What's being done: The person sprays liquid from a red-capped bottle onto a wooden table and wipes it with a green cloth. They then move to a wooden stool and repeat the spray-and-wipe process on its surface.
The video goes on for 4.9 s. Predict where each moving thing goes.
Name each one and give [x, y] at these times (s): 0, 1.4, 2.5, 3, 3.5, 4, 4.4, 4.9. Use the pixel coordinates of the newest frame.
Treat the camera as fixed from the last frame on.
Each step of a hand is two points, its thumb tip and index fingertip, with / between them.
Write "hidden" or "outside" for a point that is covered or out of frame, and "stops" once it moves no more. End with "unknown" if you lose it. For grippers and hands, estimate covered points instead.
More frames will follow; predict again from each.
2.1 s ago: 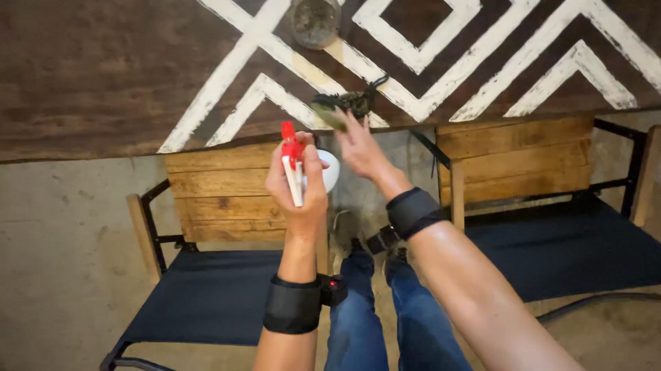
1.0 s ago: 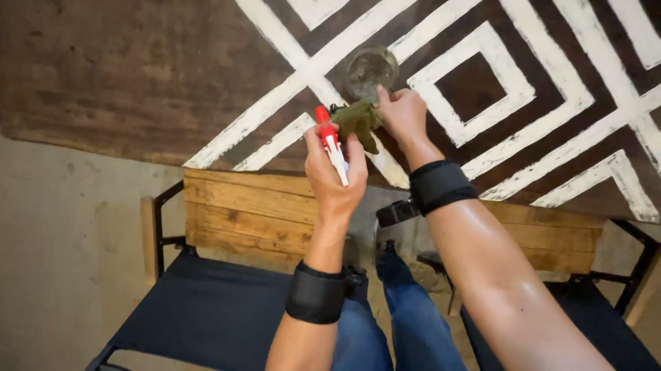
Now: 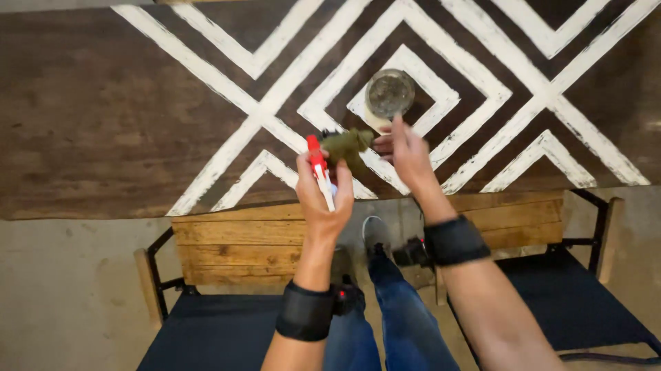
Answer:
white spray bottle with red nozzle: [323, 177] outside outside outside outside outside outside outside
green cloth: [347, 146] outside outside outside outside outside outside outside
left hand: [343, 161]/[325, 155] outside unknown
right hand: [398, 121]/[381, 131] outside outside outside outside outside outside outside

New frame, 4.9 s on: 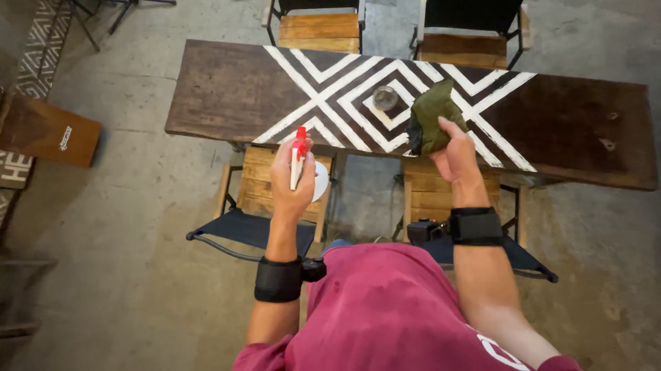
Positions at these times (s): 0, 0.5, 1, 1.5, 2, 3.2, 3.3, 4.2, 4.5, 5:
white spray bottle with red nozzle: [307, 167] [284, 145] [306, 107] [340, 92] [340, 88] [301, 50] [298, 50] [292, 52] [295, 50] [320, 47]
green cloth: [434, 117] [412, 106] [401, 93] [382, 107] [372, 88] [381, 55] [380, 56] [329, 53] [327, 56] [383, 55]
left hand: [309, 155]/[307, 139] [289, 135]/[287, 120] [315, 101]/[314, 95] [346, 89]/[343, 89] [346, 84]/[340, 87] [306, 42]/[301, 41] [304, 43]/[299, 41] [296, 47]/[294, 43] [298, 44]/[296, 42] [326, 41]/[323, 39]
right hand: [444, 118]/[434, 107] [421, 105]/[412, 91] [406, 96]/[400, 85] [385, 111]/[385, 100] [374, 94]/[376, 84] [364, 58]/[380, 49] [363, 60]/[377, 49] [315, 72]/[317, 53] [314, 72]/[315, 56] [365, 60]/[378, 50]

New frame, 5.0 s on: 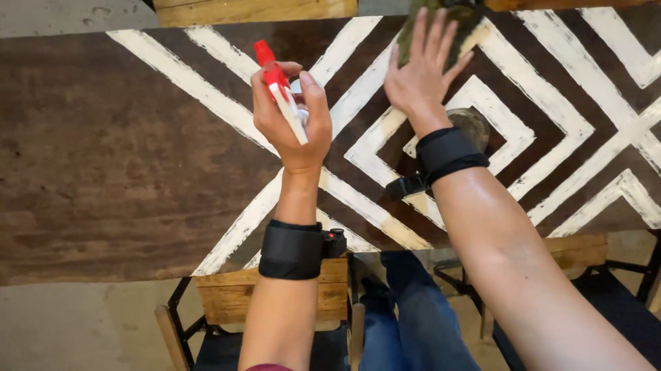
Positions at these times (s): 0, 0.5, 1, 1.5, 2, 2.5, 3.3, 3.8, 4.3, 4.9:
white spray bottle with red nozzle: [290, 97] [253, 132] [230, 173] [277, 187] [290, 209] [242, 250] [317, 282] [303, 311] [262, 309] [294, 297]
green cloth: [439, 29] [395, 38] [290, 95] [370, 100] [406, 100] [298, 133] [375, 153] [406, 157] [340, 167] [332, 186]
left hand: [305, 73]/[293, 67] [256, 110]/[250, 102] [232, 157]/[225, 142] [288, 174]/[281, 157] [297, 196]/[294, 180] [243, 238]/[233, 221] [325, 270]/[317, 255] [309, 299]/[300, 288] [269, 299]/[257, 286] [302, 288]/[293, 274]
right hand: [394, 47]/[422, 11] [350, 73]/[366, 32] [271, 146]/[264, 102] [343, 128]/[353, 90] [371, 122]/[394, 88] [281, 175]/[276, 137] [353, 182]/[357, 148] [379, 187]/[392, 153] [310, 201]/[313, 167] [327, 215]/[323, 186]

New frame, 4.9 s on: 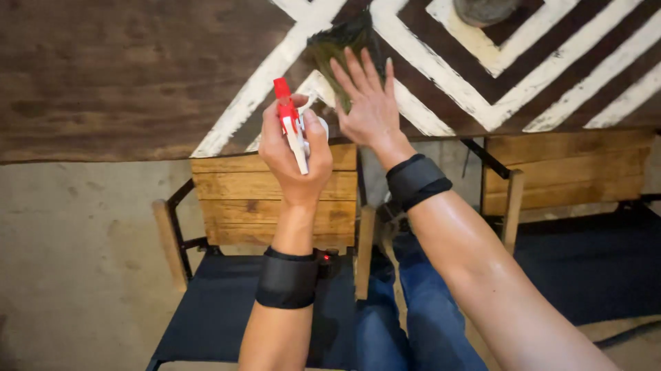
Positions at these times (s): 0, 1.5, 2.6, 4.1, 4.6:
white spray bottle with red nozzle: [299, 127] [255, 157] [419, 339] outside outside
green cloth: [345, 58] [287, 103] [488, 131] outside outside
left hand: [309, 113]/[299, 98] [256, 146]/[247, 126] [425, 318]/[420, 283] outside outside
right hand: [337, 98]/[335, 57] [286, 161]/[272, 124] [509, 155]/[498, 135] outside outside

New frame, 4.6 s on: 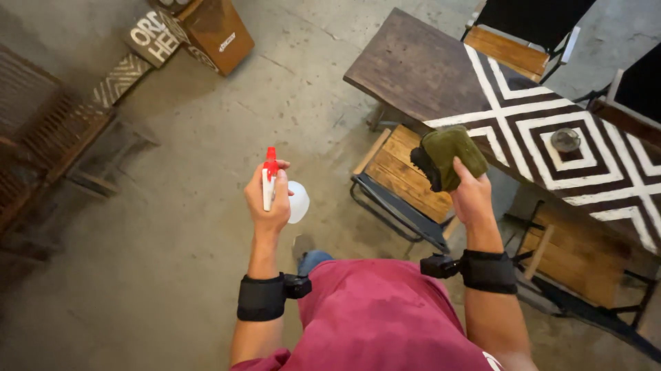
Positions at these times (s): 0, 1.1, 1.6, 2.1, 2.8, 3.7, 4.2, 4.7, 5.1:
white spray bottle with red nozzle: [281, 192] [169, 78] outside outside outside outside outside [448, 6] [461, 50]
green cloth: [449, 158] [383, 87] [381, 32] [389, 23] [405, 26] [479, 11] [464, 13] [464, 63] [474, 78]
left hand: [280, 172]/[283, 165] [167, 60]/[174, 55] outside outside outside outside outside [457, 10]/[456, 8] [469, 52]/[464, 52]
right hand: [458, 158]/[458, 143] [388, 84]/[395, 73] [386, 30]/[392, 20] [394, 20]/[402, 20] [411, 22]/[417, 25] [486, 6]/[489, 11] [469, 11]/[472, 16] [470, 62]/[474, 66] [475, 78]/[478, 81]

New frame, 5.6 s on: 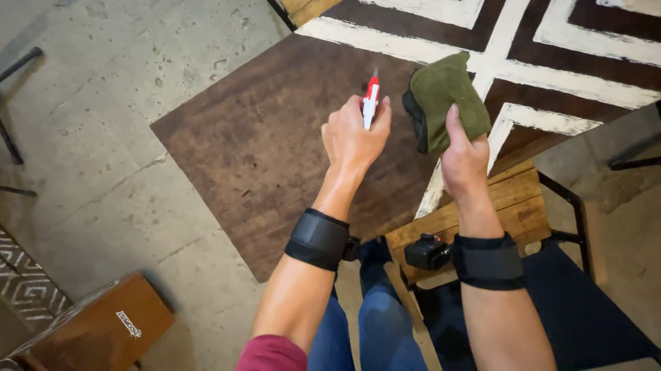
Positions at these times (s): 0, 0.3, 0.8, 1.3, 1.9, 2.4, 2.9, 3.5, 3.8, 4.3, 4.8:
white spray bottle with red nozzle: [370, 107] [362, 102] [303, 61] [294, 50] [317, 26] outside [301, 13] [251, 70] [251, 93] [287, 82] [294, 77]
green cloth: [446, 103] [445, 68] [406, 34] outside outside outside outside [348, 15] [313, 36] [336, 36] outside
left hand: [386, 99]/[369, 114] [378, 91]/[364, 112] [321, 38]/[308, 39] [313, 32]/[302, 35] [334, 11]/[325, 9] outside outside [252, 49]/[250, 50] [250, 74]/[249, 74] [291, 63]/[287, 61] [305, 59]/[293, 58]
right hand: [455, 109]/[454, 90] [451, 78]/[452, 59] [369, 70]/[384, 27] outside outside outside outside [320, 52]/[319, 6] [299, 84]/[285, 46] [330, 77]/[319, 45] [414, 27]/outside

